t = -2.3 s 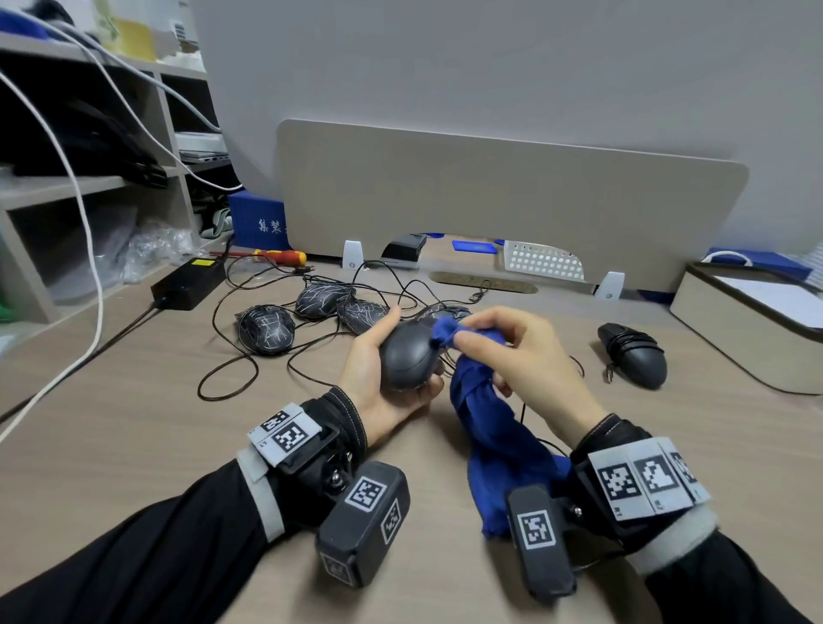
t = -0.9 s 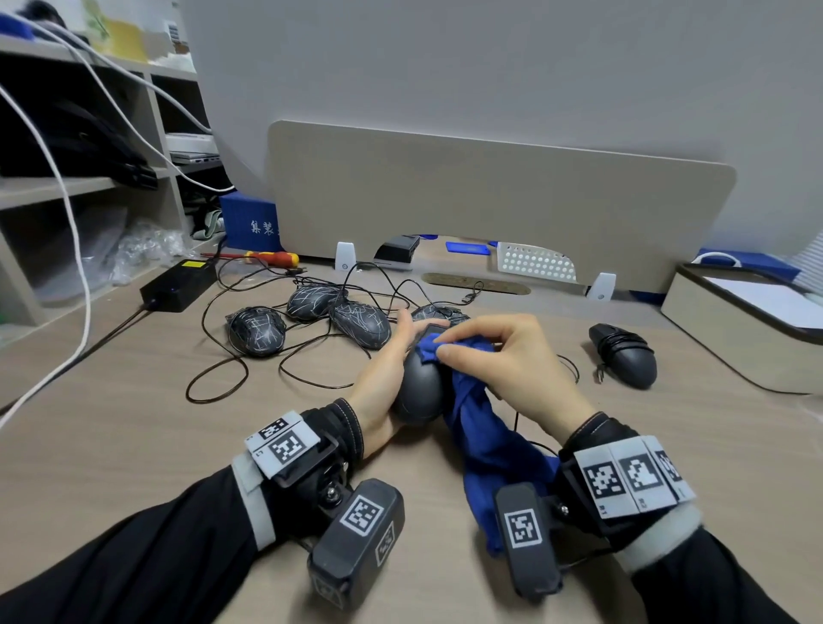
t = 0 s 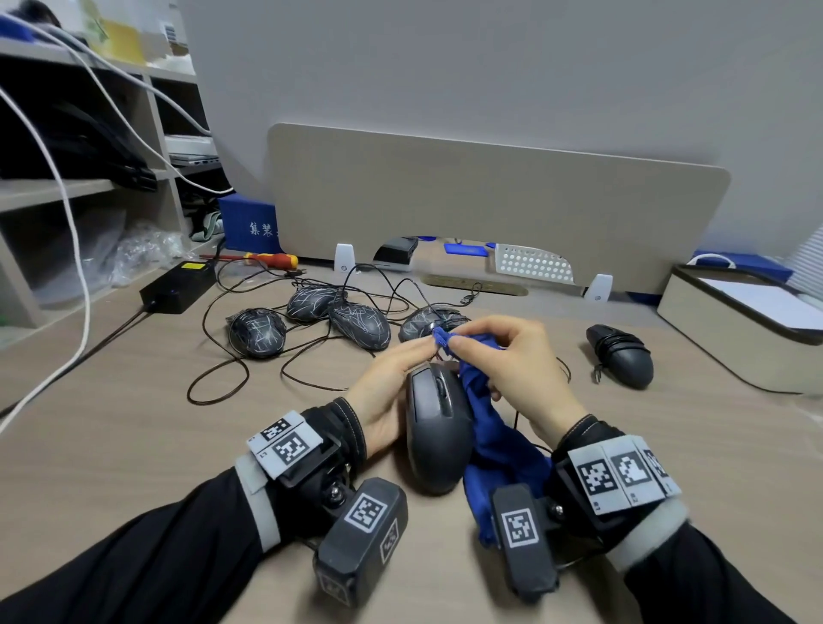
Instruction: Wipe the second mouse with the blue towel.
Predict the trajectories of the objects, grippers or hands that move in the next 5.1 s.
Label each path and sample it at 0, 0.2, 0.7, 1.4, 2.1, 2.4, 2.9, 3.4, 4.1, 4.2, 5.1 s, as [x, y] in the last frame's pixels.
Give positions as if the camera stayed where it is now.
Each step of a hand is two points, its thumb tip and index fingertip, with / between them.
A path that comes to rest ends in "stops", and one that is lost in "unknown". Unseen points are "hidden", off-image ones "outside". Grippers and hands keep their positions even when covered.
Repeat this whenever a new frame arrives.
plain black wired mouse: [437, 427] [428, 420] [397, 406] [424, 373] [437, 384] [433, 383] [421, 377] [421, 360] [408, 345] [410, 348] [433, 362]
blue towel: [495, 440] [492, 441] [473, 441] [482, 458] [483, 432] [483, 431] [480, 438] [483, 435] [479, 437] [479, 433] [485, 426]
left hand: [443, 343]/[461, 343] [430, 359]/[450, 339] [416, 336]/[426, 322] [407, 306]/[407, 303] [452, 342]/[456, 351] [447, 342]/[451, 350] [429, 342]/[447, 354] [411, 326]/[433, 340] [401, 317]/[417, 331] [412, 321]/[426, 337] [423, 330]/[464, 344]
right hand: [457, 337]/[453, 337] [459, 337]/[456, 338] [427, 366]/[435, 365] [415, 376]/[429, 359] [463, 345]/[463, 342] [458, 352]/[461, 351] [451, 370]/[452, 367] [451, 355]/[454, 353] [440, 376]/[443, 364] [439, 372]/[439, 361] [467, 325]/[467, 323]

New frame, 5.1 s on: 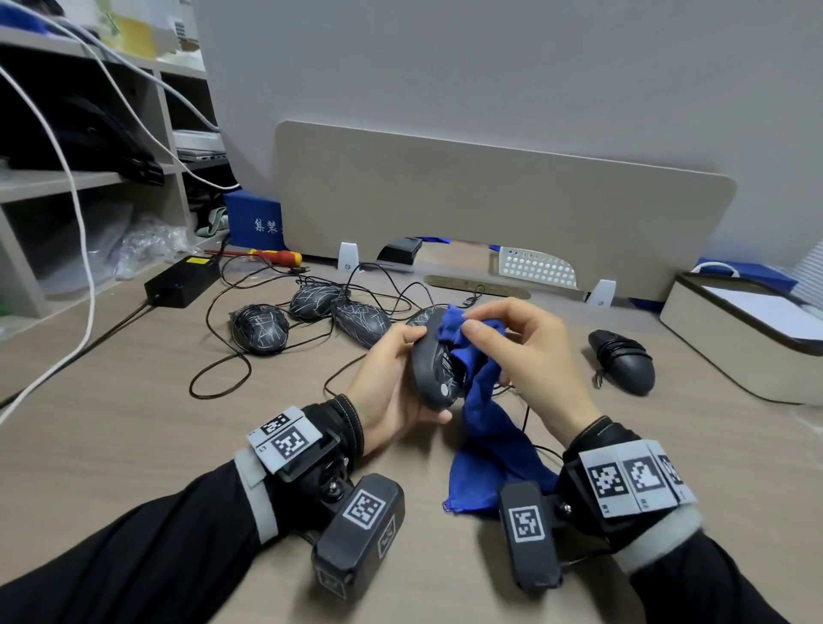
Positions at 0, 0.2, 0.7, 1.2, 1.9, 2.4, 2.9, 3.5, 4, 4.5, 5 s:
plain black wired mouse: [435, 363] [422, 356] [430, 375] [415, 356] [411, 356] [412, 357] [415, 357] [413, 361] [414, 362] [414, 357] [408, 361]
blue towel: [486, 427] [482, 441] [484, 436] [485, 443] [480, 448] [483, 439] [476, 440] [470, 441] [471, 438] [473, 431] [470, 443]
left hand: [426, 331]/[467, 345] [423, 333]/[451, 351] [427, 340]/[456, 355] [405, 335]/[438, 343] [405, 344]/[437, 348] [411, 341]/[437, 344] [412, 347]/[431, 346] [412, 347]/[434, 354] [411, 346]/[433, 352] [416, 339]/[434, 339] [412, 338]/[441, 351]
right hand: [470, 327]/[470, 324] [433, 377]/[439, 373] [453, 351]/[460, 353] [447, 374]/[456, 373] [428, 390]/[441, 386] [439, 358]/[441, 348] [435, 366]/[447, 362] [425, 364]/[440, 363] [428, 364]/[441, 361] [445, 351]/[441, 343] [426, 374]/[420, 363]

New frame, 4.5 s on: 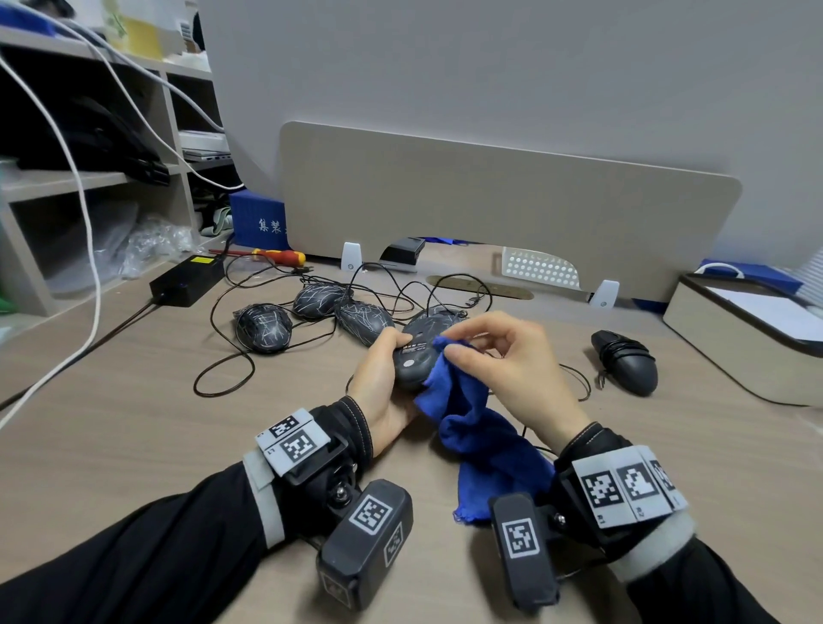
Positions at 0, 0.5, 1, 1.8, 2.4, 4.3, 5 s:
plain black wired mouse: [417, 356] [411, 361] [413, 372] [412, 371] [426, 349] [401, 327] [398, 368]
blue towel: [476, 431] [472, 443] [481, 433] [483, 428] [478, 431] [439, 443] [411, 328]
left hand: [419, 338]/[437, 339] [415, 337]/[444, 351] [426, 347]/[444, 355] [408, 321]/[447, 344] [421, 319]/[461, 346] [371, 327]/[393, 335] [397, 329]/[425, 334]
right hand: [448, 351]/[443, 343] [429, 374]/[423, 362] [446, 355]/[440, 344] [443, 369]/[426, 344] [455, 369]/[440, 352] [393, 380]/[376, 365] [450, 329]/[431, 312]

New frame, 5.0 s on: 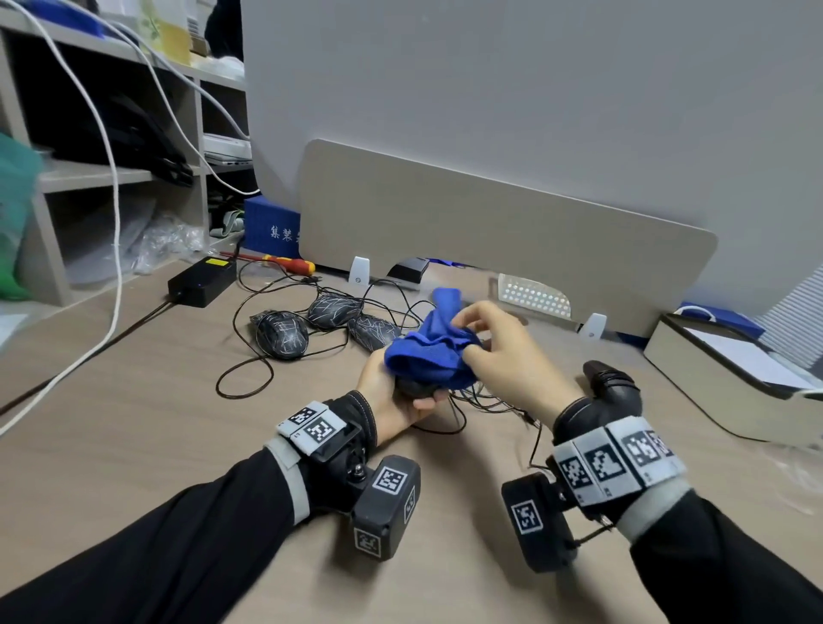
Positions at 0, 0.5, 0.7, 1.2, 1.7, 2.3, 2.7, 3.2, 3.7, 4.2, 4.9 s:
plain black wired mouse: [415, 383] [416, 377] [425, 372] [417, 383] [435, 360] [455, 391] [458, 394] [460, 375] [458, 384] [459, 388] [461, 393]
blue towel: [432, 347] [437, 354] [450, 344] [436, 361] [520, 338] [511, 359] [513, 360] [513, 353] [505, 365] stops
left hand: [416, 347]/[442, 353] [415, 337]/[438, 344] [424, 336]/[443, 346] [422, 339]/[441, 347] [442, 333]/[463, 349] [467, 359]/[479, 363] [477, 361]/[479, 359] [486, 413]/[482, 360] [471, 423]/[479, 374] [470, 427]/[481, 381] [470, 432]/[484, 386]
right hand: [468, 351]/[452, 334] [431, 367]/[431, 353] [441, 352]/[445, 335] [427, 372]/[428, 351] [520, 329]/[510, 320] [492, 343]/[491, 349] [492, 351]/[489, 353] [495, 339]/[501, 341] [479, 358]/[485, 352] stops

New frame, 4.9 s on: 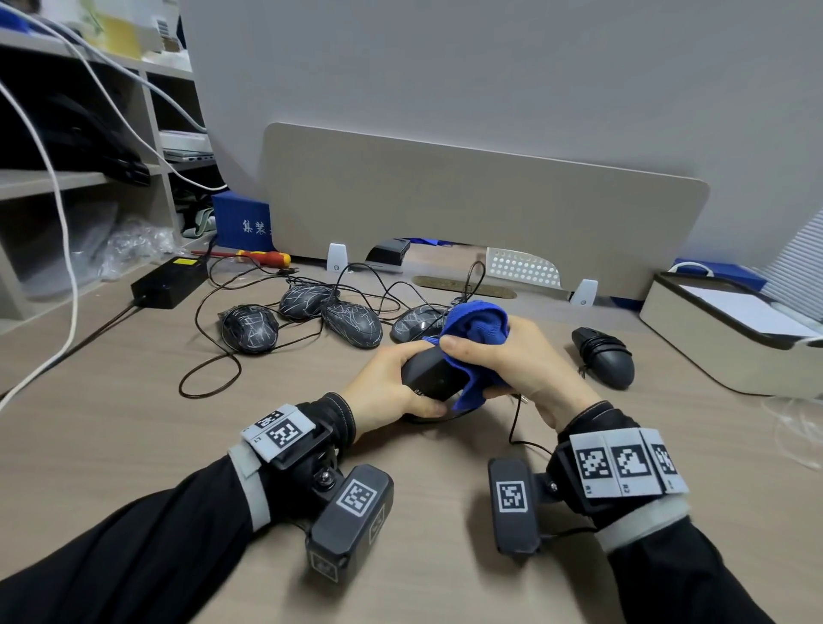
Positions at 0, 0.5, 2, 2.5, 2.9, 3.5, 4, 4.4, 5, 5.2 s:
plain black wired mouse: [433, 372] [434, 367] [415, 357] [415, 369] [410, 369] [389, 358] [396, 363] [391, 380] [406, 355] [394, 359]
blue towel: [475, 345] [483, 336] [476, 319] [458, 341] [466, 346] [446, 392] [447, 360] [439, 365] [420, 418] [449, 395]
left hand: [446, 412]/[457, 363] [447, 407]/[456, 354] [439, 324]/[461, 355] [426, 315]/[454, 355] [418, 315]/[444, 348] [393, 318]/[414, 335] [399, 310]/[422, 316] [416, 324]/[437, 340] [400, 315]/[427, 324] [390, 311]/[416, 332]
right hand: [442, 339]/[449, 331] [460, 341]/[460, 330] [455, 325]/[455, 309] [444, 352]/[442, 337] [458, 354]/[456, 342] [436, 404]/[436, 388] [440, 366]/[436, 352] [429, 364]/[428, 356] [407, 428]/[398, 403] [434, 404]/[430, 388]

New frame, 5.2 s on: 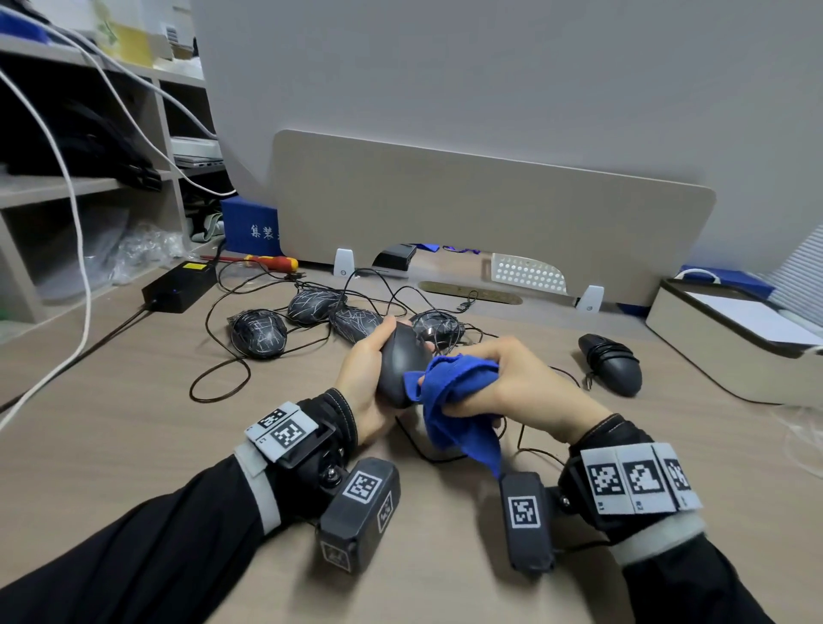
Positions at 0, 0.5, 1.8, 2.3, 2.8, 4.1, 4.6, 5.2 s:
plain black wired mouse: [403, 364] [414, 371] [419, 371] [420, 380] [421, 388] [426, 388] [405, 392] [408, 401]
blue towel: [458, 401] [474, 352] [479, 368] [481, 378] [466, 389] [468, 382] [458, 397] [461, 397]
left hand: [399, 316]/[424, 338] [419, 320]/[447, 340] [443, 335]/[451, 319] [463, 363]/[432, 340] [456, 382]/[426, 353] [469, 365]/[459, 360] [450, 359]/[447, 369] [465, 371]/[445, 361]
right hand: [443, 410]/[439, 394] [463, 355]/[464, 347] [510, 327]/[487, 321] [473, 332]/[469, 356] [460, 360]/[452, 356] [471, 338]/[451, 336] [457, 339]/[442, 346] [463, 344]/[453, 339]

